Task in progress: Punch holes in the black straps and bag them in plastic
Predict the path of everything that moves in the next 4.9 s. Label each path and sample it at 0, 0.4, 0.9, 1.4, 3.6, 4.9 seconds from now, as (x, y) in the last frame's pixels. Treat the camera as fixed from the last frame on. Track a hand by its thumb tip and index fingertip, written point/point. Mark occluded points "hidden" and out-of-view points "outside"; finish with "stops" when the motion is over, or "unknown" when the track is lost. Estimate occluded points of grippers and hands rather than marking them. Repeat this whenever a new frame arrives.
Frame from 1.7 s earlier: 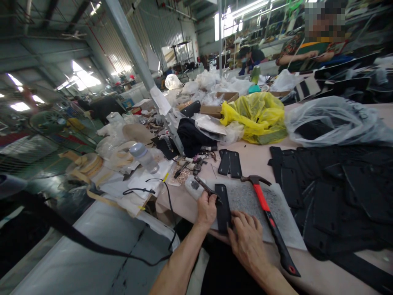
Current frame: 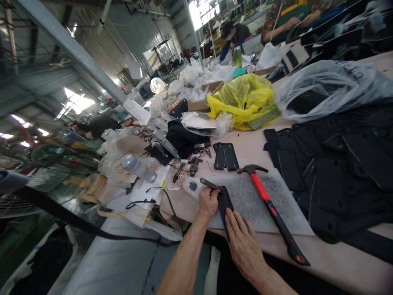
claw hammer with red and black handle: (271, 206) (271, 206) (271, 206) (271, 206) hidden (285, 197)
metal hole punch: (210, 184) (216, 185) (210, 183) (221, 184) (222, 182) (214, 183)
black strap: (226, 211) (226, 210) (225, 209) (228, 217) (228, 217) (255, 221)
right hand: (229, 234)/(225, 216) (230, 236)/(223, 215) (231, 236)/(221, 214) (243, 226)/(241, 212) unknown

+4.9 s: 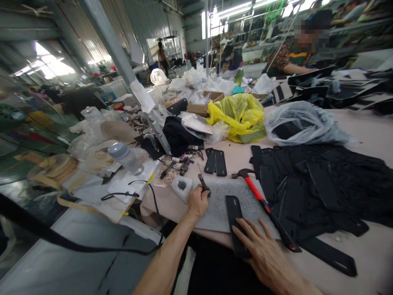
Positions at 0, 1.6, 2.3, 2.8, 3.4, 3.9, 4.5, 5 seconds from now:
claw hammer with red and black handle: (263, 203) (263, 203) (263, 203) (263, 203) (259, 198) (281, 190) (292, 198) (292, 198)
metal hole punch: (204, 184) (222, 189) (222, 192) (220, 189) (206, 185) (209, 187) (209, 186) (206, 183)
left hand: (205, 192)/(207, 192) (226, 199)/(229, 198) (226, 200)/(230, 198) (225, 198)/(228, 198) (209, 192)/(211, 191) stops
right hand: (255, 251)/(233, 227) (240, 211)/(239, 215) unknown

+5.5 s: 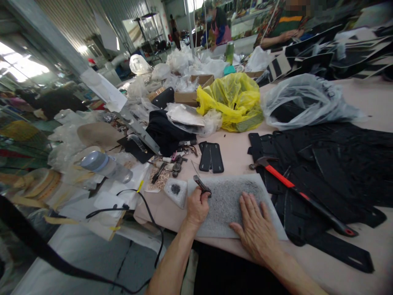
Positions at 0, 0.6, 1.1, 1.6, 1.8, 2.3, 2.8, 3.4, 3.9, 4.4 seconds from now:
metal hole punch: (202, 185) (203, 186) (201, 184) (202, 183) (217, 179) (226, 179) (228, 183) (228, 182) (236, 184) (240, 183)
black strap: (217, 158) (215, 155) (236, 161) (238, 214) (238, 213) (237, 215) (237, 215) (237, 215) (238, 216) (240, 219)
left hand: (206, 193)/(207, 190) (205, 194)/(207, 190) (204, 192)/(206, 191) (208, 191)/(209, 190) (223, 189)/(225, 186) (233, 189)/(236, 188) (235, 191)/(240, 188) stops
right hand: (232, 220)/(240, 197) (212, 166)/(222, 161) (244, 166)/(243, 165) (252, 224)/(248, 211) (252, 225)/(249, 211) (247, 226)/(248, 211) (247, 226)/(249, 211) (246, 226)/(248, 210) (246, 228)/(247, 212) (302, 198)/(303, 198)

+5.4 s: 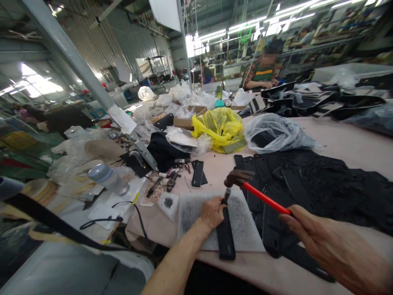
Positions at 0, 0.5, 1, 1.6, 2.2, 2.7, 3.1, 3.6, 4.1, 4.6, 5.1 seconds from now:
metal hole punch: (226, 197) (225, 196) (225, 196) (224, 197) (216, 194) (210, 192) (210, 192) (210, 192) (210, 193) (208, 194) (206, 198)
black strap: (225, 234) (225, 234) (225, 234) (225, 234) (224, 230) (225, 230) (224, 230) (224, 229) (224, 229) (218, 212) (215, 198)
left hand: (223, 205)/(227, 201) (222, 205)/(226, 201) (222, 205)/(226, 202) (223, 204)/(227, 203) (218, 202)/(222, 202) (214, 200)/(216, 200) (214, 200)/(217, 200) (215, 201)/(217, 201) (215, 201)/(217, 200) (213, 203)/(216, 202) (211, 206)/(215, 204)

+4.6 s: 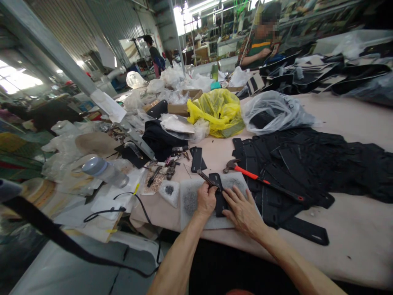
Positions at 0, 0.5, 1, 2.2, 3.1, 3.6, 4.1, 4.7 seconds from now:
claw hammer with red and black handle: (262, 179) (262, 179) (262, 179) (262, 183) (296, 177) (286, 191) (280, 201) (272, 187)
metal hole punch: (208, 179) (207, 183) (208, 185) (220, 192) (220, 187) (218, 193) (220, 192) (215, 190)
black strap: (219, 195) (215, 183) (215, 182) stops
left hand: (214, 187)/(217, 186) (212, 190)/(216, 188) (214, 192)/(218, 190) (217, 196)/(221, 191) (217, 196)/(221, 191) (217, 196)/(221, 191) (217, 196)/(221, 190) (216, 193)/(219, 188)
right hand: (226, 210)/(222, 193) (225, 199)/(221, 186) (225, 198)/(221, 186) (266, 186)/(267, 185) (288, 194)/(289, 197) unknown

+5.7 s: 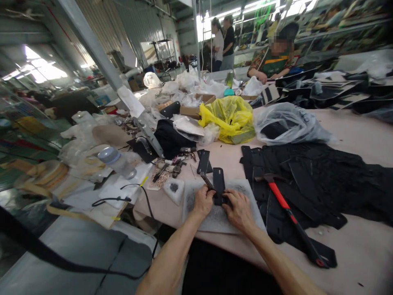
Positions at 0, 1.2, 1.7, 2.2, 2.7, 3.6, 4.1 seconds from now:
metal hole punch: (209, 183) (200, 183) stops
black strap: (203, 162) (203, 162) (203, 162) (204, 160) (206, 159) (212, 164) (231, 172)
right hand: (227, 204)/(223, 197) (225, 172)/(224, 166) (229, 157)/(233, 153) (205, 166)/(209, 162) (203, 168)/(211, 163) (210, 166)/(216, 163) (232, 170)/(232, 171)

